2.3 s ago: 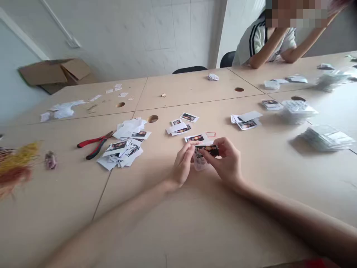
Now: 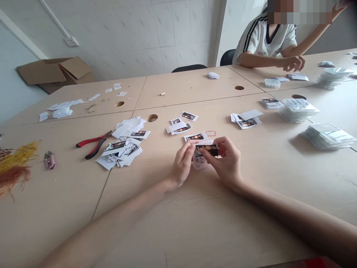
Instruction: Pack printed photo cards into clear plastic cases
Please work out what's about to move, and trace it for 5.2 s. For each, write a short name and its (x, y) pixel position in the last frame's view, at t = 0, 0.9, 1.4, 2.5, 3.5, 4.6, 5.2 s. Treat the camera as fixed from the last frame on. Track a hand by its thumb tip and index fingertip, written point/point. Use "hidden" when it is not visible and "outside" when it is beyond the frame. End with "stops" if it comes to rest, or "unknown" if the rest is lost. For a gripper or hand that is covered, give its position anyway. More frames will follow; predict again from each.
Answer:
dark printed photo card: (206, 150) (205, 149) (206, 149) (201, 149) (198, 149) (196, 148) (199, 148)
left hand: (196, 144)/(203, 143) (198, 148)/(204, 141) (199, 152)/(203, 140) (193, 146)/(199, 143) (189, 146)/(195, 144) (185, 144)/(193, 143) (201, 152)/(199, 144)
right hand: (203, 151)/(213, 151) (204, 151)/(212, 150) (204, 150)/(213, 149) (205, 147)/(210, 149) (205, 145)/(206, 150) stops

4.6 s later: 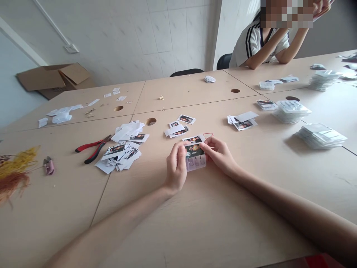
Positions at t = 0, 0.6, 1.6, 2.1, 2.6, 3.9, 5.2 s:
dark printed photo card: (194, 150) (197, 150) (199, 153) (201, 151) (201, 148) stops
clear plastic case: (195, 158) (200, 157) (200, 159) (203, 158) (202, 155) (204, 155) (205, 154)
left hand: (183, 147)/(190, 145) (199, 154)/(196, 147) (195, 152)/(195, 153) (194, 151)/(198, 149) (198, 152)/(200, 145) (196, 151)/(197, 149) (199, 152)/(200, 143)
right hand: (202, 142)/(207, 150) (202, 145)/(204, 153) (201, 147)/(197, 149) (206, 142)/(201, 148) (201, 148)/(199, 142) (202, 148)/(203, 139) (203, 147)/(202, 139)

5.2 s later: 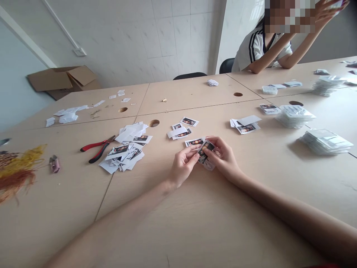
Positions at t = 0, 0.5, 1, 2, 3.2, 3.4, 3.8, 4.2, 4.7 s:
dark printed photo card: (205, 151) (202, 156) (202, 156) (203, 151) (198, 161) (197, 160) (203, 158) (202, 160) (199, 165)
clear plastic case: (208, 156) (206, 159) (206, 158) (207, 153) (205, 160) (204, 157) (205, 150) (204, 152) (203, 157)
left hand: (202, 155)/(203, 145) (200, 154)/(202, 152) (201, 154)/(203, 152) (202, 156)/(204, 148) (198, 150)/(199, 155) (196, 150)/(197, 155) (201, 154)/(198, 147) (198, 151)/(197, 153) (195, 149)/(190, 160)
right hand: (206, 150)/(205, 142) (203, 154)/(202, 149) (204, 154)/(201, 147) (204, 150)/(202, 144) (200, 159)/(193, 151) (199, 157)/(201, 143) (203, 151)/(204, 138) (202, 153)/(201, 138) (199, 160)/(198, 142)

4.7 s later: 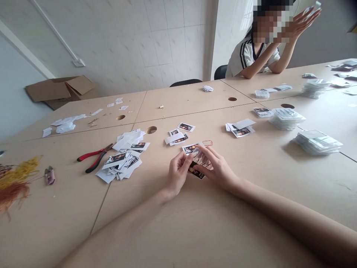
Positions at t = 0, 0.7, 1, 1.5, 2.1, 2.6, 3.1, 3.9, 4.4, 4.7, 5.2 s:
dark printed photo card: (196, 170) (195, 155) (196, 156) (200, 153) (206, 157) (206, 158) (206, 159) (208, 162) (205, 154) (202, 161) (206, 164)
clear plastic case: (200, 162) (192, 149) (194, 149) (194, 149) (199, 154) (199, 155) (199, 156) (201, 158) (198, 157) (198, 165) (201, 167)
left hand: (192, 155)/(188, 166) (189, 153)/(190, 150) (186, 152)/(190, 152) (196, 157)/(192, 146) (201, 163)/(196, 148) (203, 164)/(197, 149) (202, 164)/(199, 150) (205, 167)/(203, 153) (207, 169)/(202, 157) (209, 172)/(202, 158) (212, 177)/(206, 167)
right hand: (197, 165)/(195, 148) (197, 162)/(198, 145) (198, 160)/(197, 154) (204, 152)/(201, 145) (201, 156)/(204, 150) (201, 154)/(205, 151) (205, 153)/(206, 154) (208, 148)/(213, 156) (203, 155)/(205, 142) (200, 162)/(198, 155) (197, 165)/(206, 162)

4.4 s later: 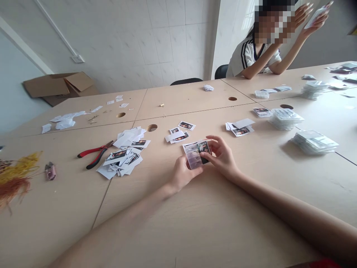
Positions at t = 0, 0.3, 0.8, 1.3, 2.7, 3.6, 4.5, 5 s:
dark printed photo card: (205, 152) (202, 159) (205, 161) (206, 167) (193, 151) (200, 142) hidden hidden
clear plastic case: (197, 155) (198, 162) (200, 165) (201, 167) (192, 158) (204, 145) hidden hidden
stack of filled clear plastic cases: (314, 142) (314, 142) (314, 142) (314, 142) (314, 142) (314, 142) (302, 144) (296, 145)
left hand: (206, 166)/(202, 155) (208, 169)/(202, 156) (211, 174)/(205, 164) (212, 175)/(208, 159) (183, 148)/(186, 156) (199, 157)/(201, 150) (203, 161)/(208, 165) (206, 165)/(208, 163)
right hand: (203, 153)/(205, 140) (200, 159)/(198, 153) (197, 162)/(205, 160) (205, 154)/(207, 162) (198, 155)/(197, 155) (202, 157)/(204, 130) unknown

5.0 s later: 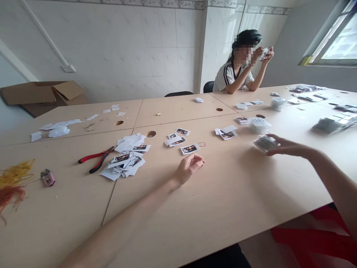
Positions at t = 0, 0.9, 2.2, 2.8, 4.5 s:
stack of filled clear plastic cases: (267, 144) (201, 163) (200, 160) (201, 157) hidden
left hand: (202, 162)/(203, 160) (211, 178)/(204, 151) (214, 172)/(197, 147) (204, 159)/(194, 149) unknown
right hand: (266, 148)/(264, 137) (200, 181)/(199, 148) (200, 179)/(200, 147) (204, 168)/(203, 142) unknown

